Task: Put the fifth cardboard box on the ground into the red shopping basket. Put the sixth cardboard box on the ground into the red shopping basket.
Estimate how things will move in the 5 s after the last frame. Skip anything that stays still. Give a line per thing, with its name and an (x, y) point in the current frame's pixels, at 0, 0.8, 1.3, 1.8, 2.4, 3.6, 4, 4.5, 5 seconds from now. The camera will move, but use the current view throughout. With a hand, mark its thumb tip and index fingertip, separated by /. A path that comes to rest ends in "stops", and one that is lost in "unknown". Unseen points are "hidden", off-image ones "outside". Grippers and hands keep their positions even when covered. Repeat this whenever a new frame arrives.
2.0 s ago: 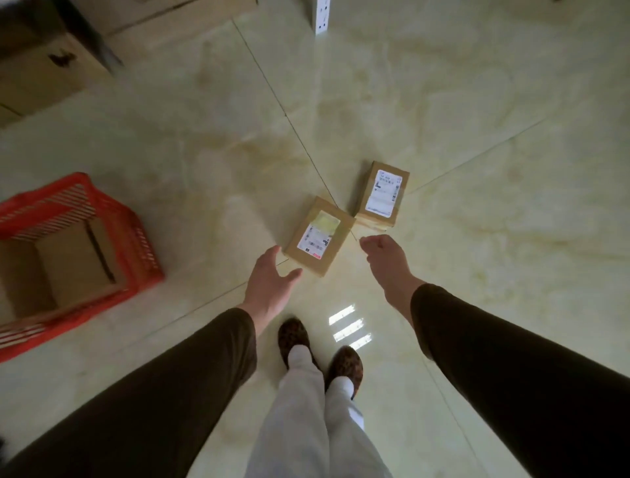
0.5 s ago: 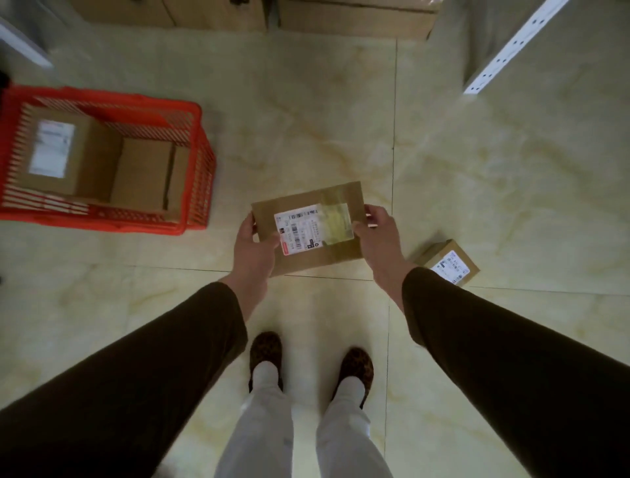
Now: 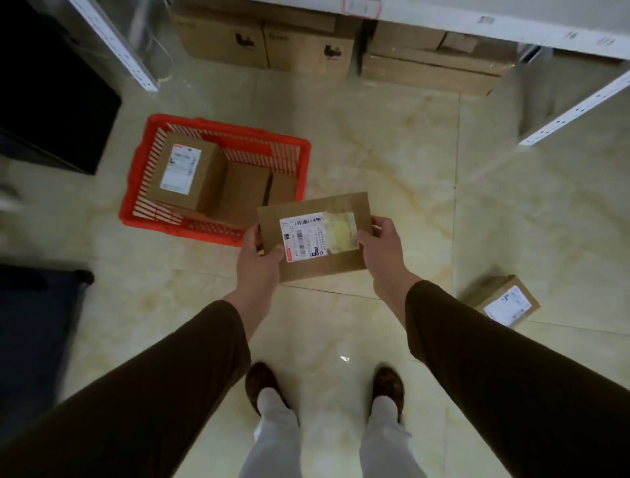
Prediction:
cardboard box with white label and yellow patch: (316, 237) (218, 186) (224, 170) (231, 175) stops
left hand: (279, 247)/(261, 220) (187, 195)/(178, 179) (194, 154)/(189, 143) (217, 166)/(211, 137) (208, 188)/(208, 158) (214, 194)/(218, 170) (264, 210)/(269, 187) (378, 281)/(381, 256) (473, 308)/(471, 283)
right hand: (361, 234)/(365, 219) (251, 188)/(269, 176) (247, 178)/(269, 184) (240, 194)/(251, 196) (239, 203)/(249, 201) (255, 200)/(270, 200) (316, 228)/(327, 227) (433, 310)/(432, 306) (526, 342)/(517, 337)

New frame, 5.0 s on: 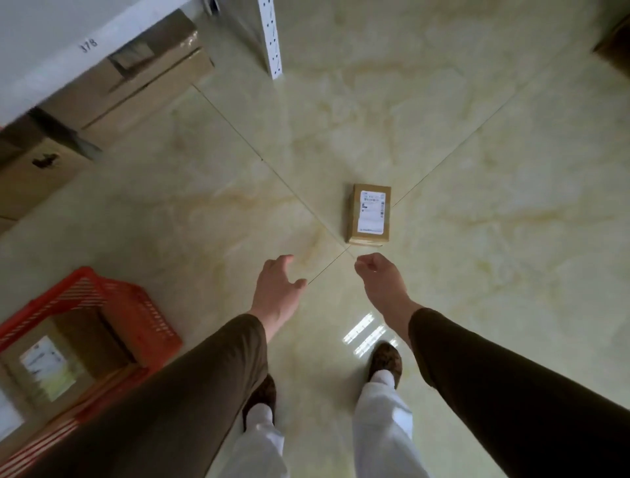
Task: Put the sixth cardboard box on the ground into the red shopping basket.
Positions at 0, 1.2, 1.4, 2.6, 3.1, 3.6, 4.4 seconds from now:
small cardboard box with white label: (370, 213) (371, 213) (365, 207) (128, 316) (58, 367) (38, 353) (27, 357)
left hand: (302, 278)/(291, 255) (365, 216)/(356, 212) (357, 217)/(350, 210) (108, 358)/(90, 350) (33, 415)/(23, 406) outside outside
right hand: (360, 261)/(357, 260) (386, 213)/(382, 211) (382, 202)/(380, 197) (142, 301)/(134, 286) (57, 362)/(59, 339) (46, 350)/(51, 326) (43, 361)/(61, 356)

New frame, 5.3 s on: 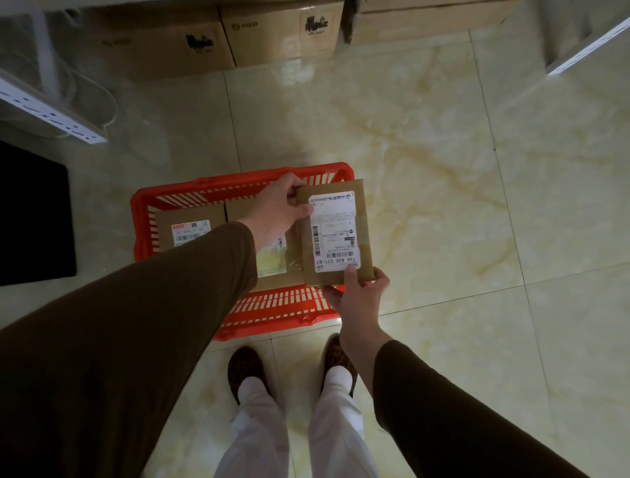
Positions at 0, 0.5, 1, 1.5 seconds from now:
left hand: (314, 209)/(311, 191) (309, 211)/(305, 200) (307, 217)/(304, 198) (302, 229)/(297, 191)
right hand: (348, 269)/(365, 267) (348, 272)/(355, 274) (337, 271)/(341, 271) (332, 274)/(328, 269)

